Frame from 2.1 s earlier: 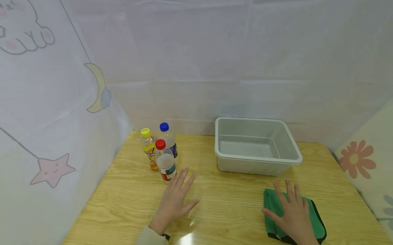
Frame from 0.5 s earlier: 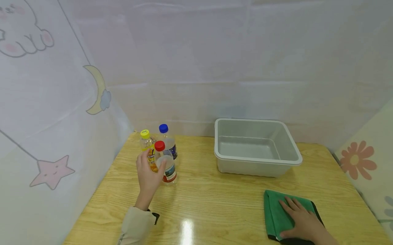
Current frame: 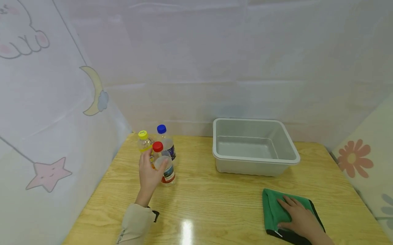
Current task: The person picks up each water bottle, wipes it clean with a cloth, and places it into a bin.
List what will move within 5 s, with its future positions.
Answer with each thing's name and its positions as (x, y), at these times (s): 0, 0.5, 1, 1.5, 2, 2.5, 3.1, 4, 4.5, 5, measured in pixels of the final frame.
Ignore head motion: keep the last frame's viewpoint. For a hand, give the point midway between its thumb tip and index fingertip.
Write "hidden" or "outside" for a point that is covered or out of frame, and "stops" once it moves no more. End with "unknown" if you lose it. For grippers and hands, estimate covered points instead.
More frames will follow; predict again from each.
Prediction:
clear water bottle with red cap: (164, 164) (167, 164) (178, 169) (191, 177) (204, 183) (211, 186) (214, 189) stops
green cloth with black trim: (290, 216) (291, 215) (278, 211) (268, 205) (259, 195) (249, 188) (241, 187) (233, 191) (232, 196) (231, 203)
left hand: (164, 155) (168, 157) (180, 163) (194, 169) (207, 175) (216, 179) (220, 181) stops
right hand: (282, 215) (285, 210) (280, 205) (272, 195) (265, 188) (258, 179) (248, 178) (234, 180) (234, 184) (232, 189)

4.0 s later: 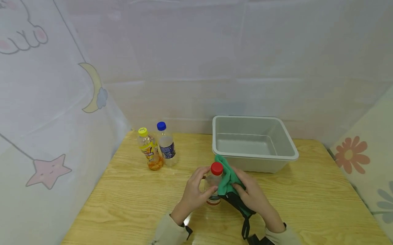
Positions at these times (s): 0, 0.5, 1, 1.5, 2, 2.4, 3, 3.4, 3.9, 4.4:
green cloth with black trim: (233, 187) (232, 192) (231, 199) (230, 205) (231, 202) (235, 191) (236, 183) (232, 183) (230, 185) (231, 190)
right hand: (234, 176) (233, 180) (231, 186) (230, 190) (235, 189) (241, 183) (243, 175) (238, 175) (235, 177) (235, 180)

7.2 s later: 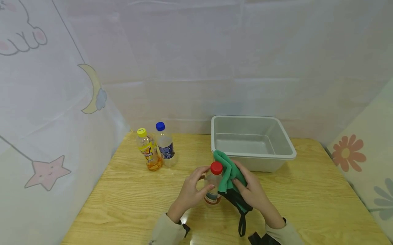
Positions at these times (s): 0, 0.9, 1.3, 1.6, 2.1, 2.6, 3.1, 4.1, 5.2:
green cloth with black trim: (232, 182) (230, 188) (230, 190) (230, 196) (231, 202) (230, 205) (231, 203) (232, 190) (232, 187)
right hand: (236, 170) (232, 174) (232, 175) (231, 178) (230, 183) (230, 186) (231, 186) (234, 177) (234, 174)

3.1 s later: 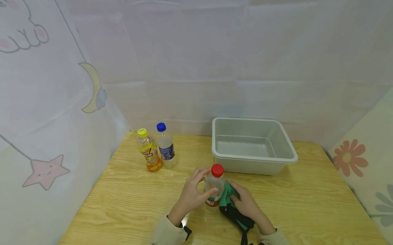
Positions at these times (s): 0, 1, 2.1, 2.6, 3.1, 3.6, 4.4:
green cloth with black trim: (232, 206) (233, 193) (233, 190) (233, 194) (232, 203) (231, 208) (240, 194)
right hand: (232, 188) (235, 180) (235, 177) (234, 179) (234, 185) (232, 190) (244, 182)

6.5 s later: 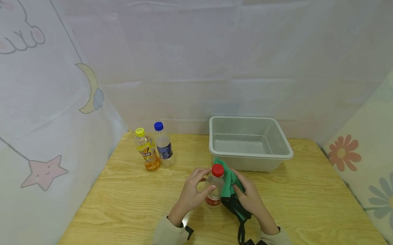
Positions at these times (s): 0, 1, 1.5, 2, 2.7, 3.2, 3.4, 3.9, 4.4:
green cloth with black trim: (232, 191) (231, 202) (231, 205) (231, 205) (236, 193) (236, 186) (234, 185) (232, 185) (232, 187)
right hand: (235, 178) (232, 186) (232, 188) (232, 188) (240, 181) (241, 176) (240, 175) (237, 174) (234, 174)

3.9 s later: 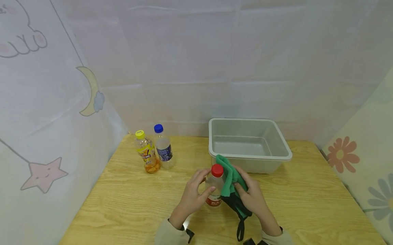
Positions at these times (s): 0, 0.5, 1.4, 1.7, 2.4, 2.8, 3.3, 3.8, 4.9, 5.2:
green cloth with black trim: (232, 186) (231, 189) (231, 199) (232, 203) (235, 203) (244, 203) (260, 206) (262, 209) (256, 216) (257, 216)
right hand: (237, 175) (234, 176) (233, 184) (232, 186) (236, 188) (244, 189) (262, 192) (266, 196) (253, 199) (268, 183)

